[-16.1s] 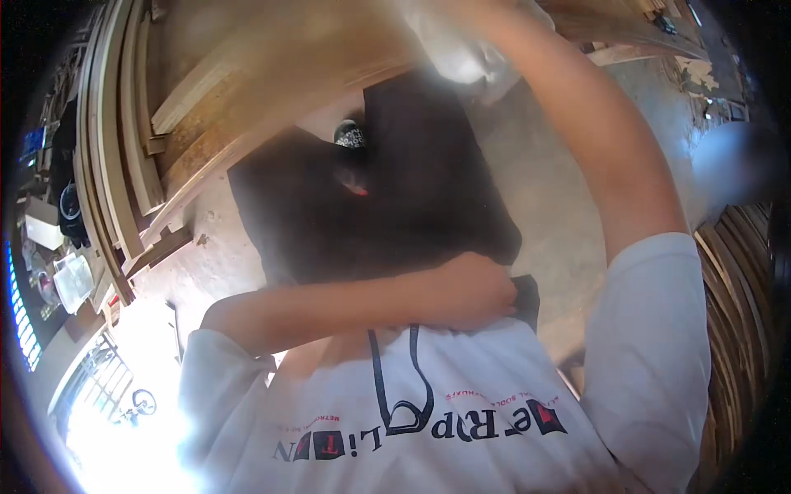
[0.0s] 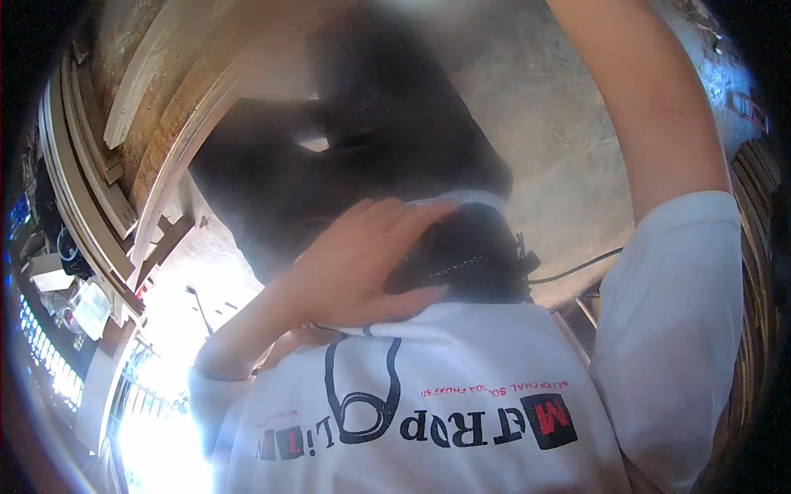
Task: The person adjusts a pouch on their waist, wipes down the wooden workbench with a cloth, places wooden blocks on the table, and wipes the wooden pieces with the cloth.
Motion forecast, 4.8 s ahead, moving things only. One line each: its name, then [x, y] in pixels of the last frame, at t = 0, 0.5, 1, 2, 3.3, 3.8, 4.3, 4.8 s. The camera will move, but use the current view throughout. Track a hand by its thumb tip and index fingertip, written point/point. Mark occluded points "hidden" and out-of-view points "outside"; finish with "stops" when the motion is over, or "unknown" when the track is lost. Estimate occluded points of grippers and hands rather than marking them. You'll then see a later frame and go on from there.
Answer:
long wooden slat: [154, 49] [154, 49] [154, 49] outside [174, 1] hidden hidden hidden

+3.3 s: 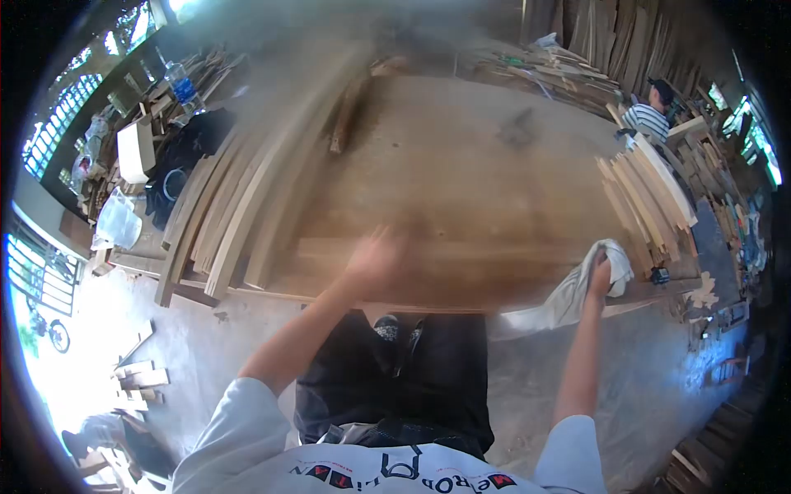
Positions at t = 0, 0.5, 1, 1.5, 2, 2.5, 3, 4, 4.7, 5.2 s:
white cloth: [578, 288] [576, 292] [577, 289] [576, 287] [614, 294] [603, 279] [545, 265] [533, 259] [523, 256] [532, 261]
long wooden slat: [433, 251] [351, 177] [319, 126] [312, 130] [296, 142] [261, 175] stops
short wooden piece: hidden hidden hidden hidden hidden [579, 210] [480, 242] [445, 247] [434, 242] [447, 249]
left hand: [416, 263]/[402, 238] [372, 243]/[358, 213] [290, 181]/[265, 188] [283, 187]/[255, 183] [274, 187]/[255, 169] [279, 188]/[258, 171] [435, 253]/[430, 235] [409, 263]/[397, 243] [400, 261]/[398, 236] [410, 266]/[408, 244]
right hand: [600, 247]/[604, 249] [611, 253]/[609, 255] [612, 252]/[610, 256] [607, 248]/[606, 252] [638, 251]/[641, 254] [603, 245]/[605, 246] [512, 244]/[516, 228] [486, 238]/[491, 240] [463, 237]/[471, 231] [489, 233]/[498, 239]

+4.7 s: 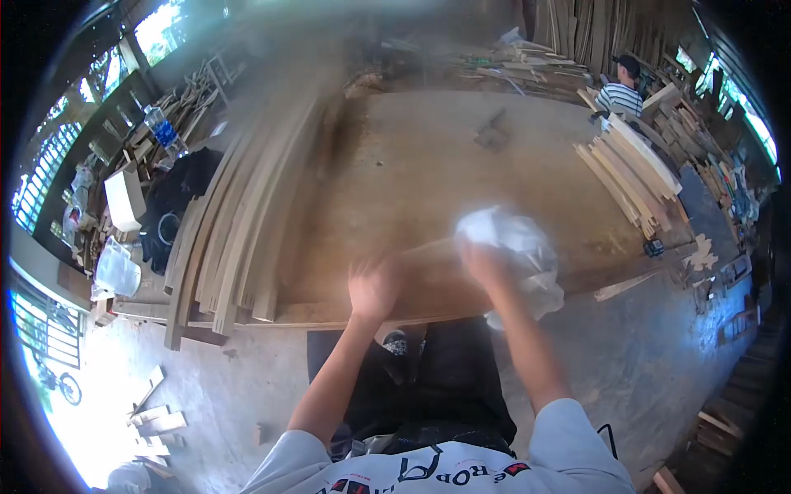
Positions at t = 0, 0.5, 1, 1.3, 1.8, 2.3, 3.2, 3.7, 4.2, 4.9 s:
white cloth: [517, 253] [526, 256] [524, 256] [474, 276] [507, 261] [523, 259] [507, 261] [464, 278] [492, 259] [467, 270]
short wooden piece: [430, 253] [443, 258] [439, 266] [410, 272] [416, 267] [429, 265] [419, 264] [397, 279] [425, 269] [398, 281]
left hand: [400, 276]/[395, 253] [410, 280]/[405, 259] [410, 279]/[391, 251] [402, 277]/[383, 238] [410, 280]/[385, 244] [410, 280]/[392, 254] [396, 280]/[383, 262] [399, 280]/[388, 258] [411, 280]/[394, 261] [408, 281]/[389, 268]
right hand: [457, 244]/[464, 237] [481, 236]/[490, 241] [468, 252]/[474, 246] [411, 289]/[406, 271] [439, 258]/[445, 251] [470, 248]/[477, 245] [453, 265]/[457, 255] [434, 302]/[430, 283] [447, 258]/[453, 255] [406, 272]/[419, 280]

